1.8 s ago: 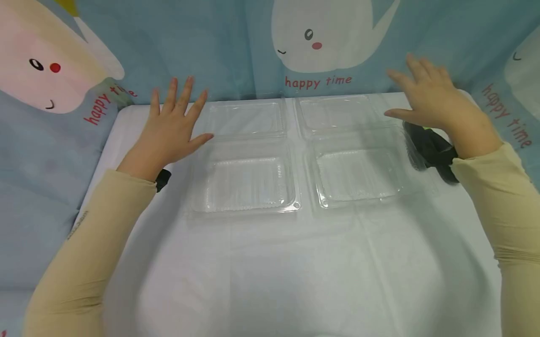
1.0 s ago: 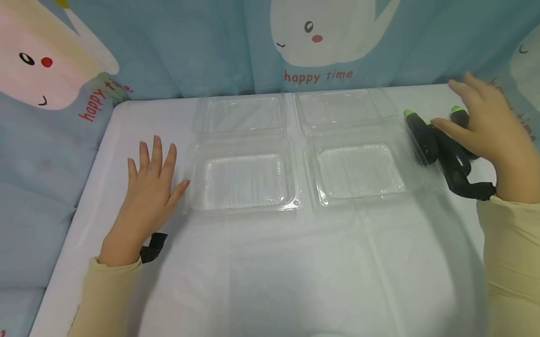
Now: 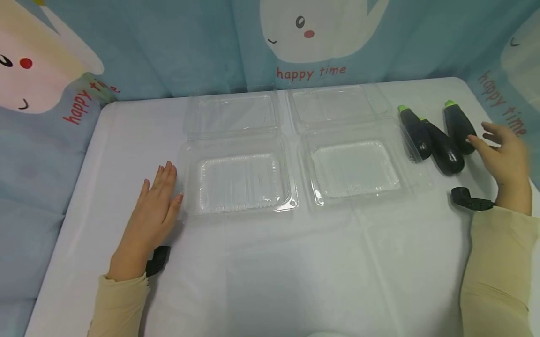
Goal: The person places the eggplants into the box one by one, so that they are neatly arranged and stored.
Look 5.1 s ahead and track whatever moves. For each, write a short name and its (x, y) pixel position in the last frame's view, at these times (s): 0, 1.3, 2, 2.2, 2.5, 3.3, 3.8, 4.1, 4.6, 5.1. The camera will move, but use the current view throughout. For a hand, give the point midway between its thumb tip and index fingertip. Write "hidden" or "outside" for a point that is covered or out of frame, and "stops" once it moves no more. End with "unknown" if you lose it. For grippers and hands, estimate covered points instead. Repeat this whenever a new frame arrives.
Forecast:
dark purple eggplant with green stem: (459, 126) (458, 126) (455, 126) (453, 125) (454, 125) (461, 121) (467, 116) (469, 109) (464, 98) (450, 93)
right hand: (480, 129) (474, 133) (474, 134) (474, 136) (474, 135) (484, 130) (493, 126) (499, 120) (500, 108) (487, 103)

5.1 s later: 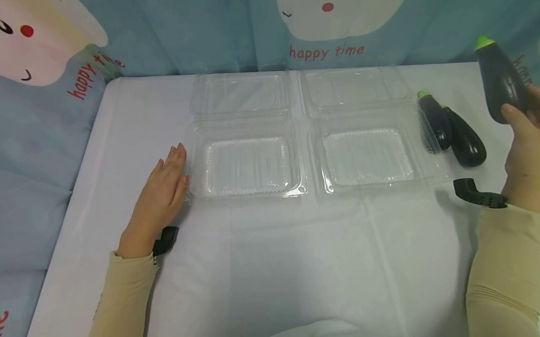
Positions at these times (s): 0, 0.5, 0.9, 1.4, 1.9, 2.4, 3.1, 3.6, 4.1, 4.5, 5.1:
dark purple eggplant with green stem: (501, 79) (491, 76) (500, 68) (482, 64) (440, 75) (399, 79) (345, 98) (309, 116) (282, 134) (264, 148) (257, 164)
right hand: (523, 92) (514, 87) (522, 84) (505, 81) (458, 93) (420, 96) (367, 112) (331, 126) (302, 143) (283, 154) (272, 167)

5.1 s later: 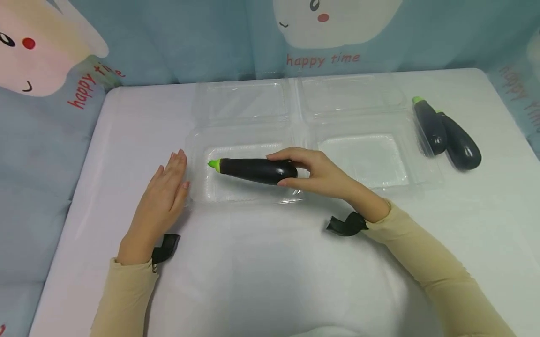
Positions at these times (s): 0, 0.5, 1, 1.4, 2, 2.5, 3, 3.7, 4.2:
dark purple eggplant with green stem: (256, 170) (261, 173) (258, 181) (252, 185) (253, 188) (252, 181) (252, 169) stops
right hand: (270, 173) (271, 177) (265, 184) (259, 187) (261, 185) (263, 182) (279, 171) (302, 157) (316, 143)

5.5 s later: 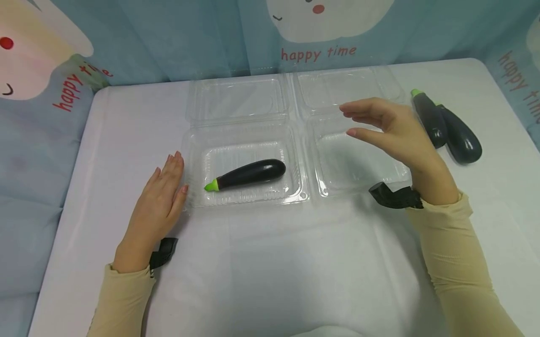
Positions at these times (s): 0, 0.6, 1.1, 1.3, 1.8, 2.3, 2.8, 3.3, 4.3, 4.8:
right hand: (344, 120) (370, 106) (390, 98) (395, 96) (408, 92) (425, 87) (445, 82) (458, 83) (476, 93) (476, 104)

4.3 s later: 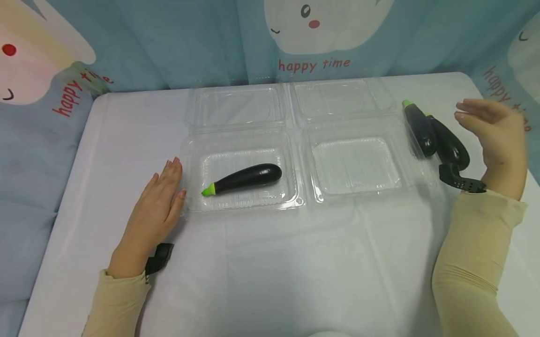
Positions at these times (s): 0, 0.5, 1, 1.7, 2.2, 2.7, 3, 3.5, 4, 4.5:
dark purple eggplant with green stem: (448, 143) (448, 143) (448, 143) (452, 141) (454, 137) (457, 136) (458, 136) (460, 136) (464, 131) (476, 119)
right hand: (462, 104) (462, 114) (449, 124) (441, 128) (448, 125) (451, 124) (451, 124) (454, 123) (459, 120) (472, 109)

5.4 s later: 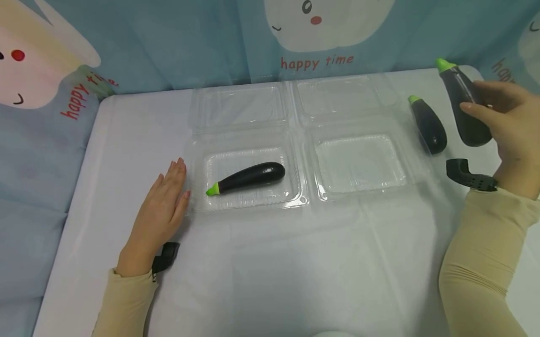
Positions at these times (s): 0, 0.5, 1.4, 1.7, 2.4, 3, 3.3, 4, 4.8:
dark purple eggplant with green stem: (464, 103) (455, 102) (430, 105) (424, 106) (407, 109) (401, 109) (391, 108) (359, 106) (312, 116)
right hand: (469, 90) (456, 92) (431, 96) (424, 98) (408, 103) (403, 105) (391, 106) (355, 104) (308, 117)

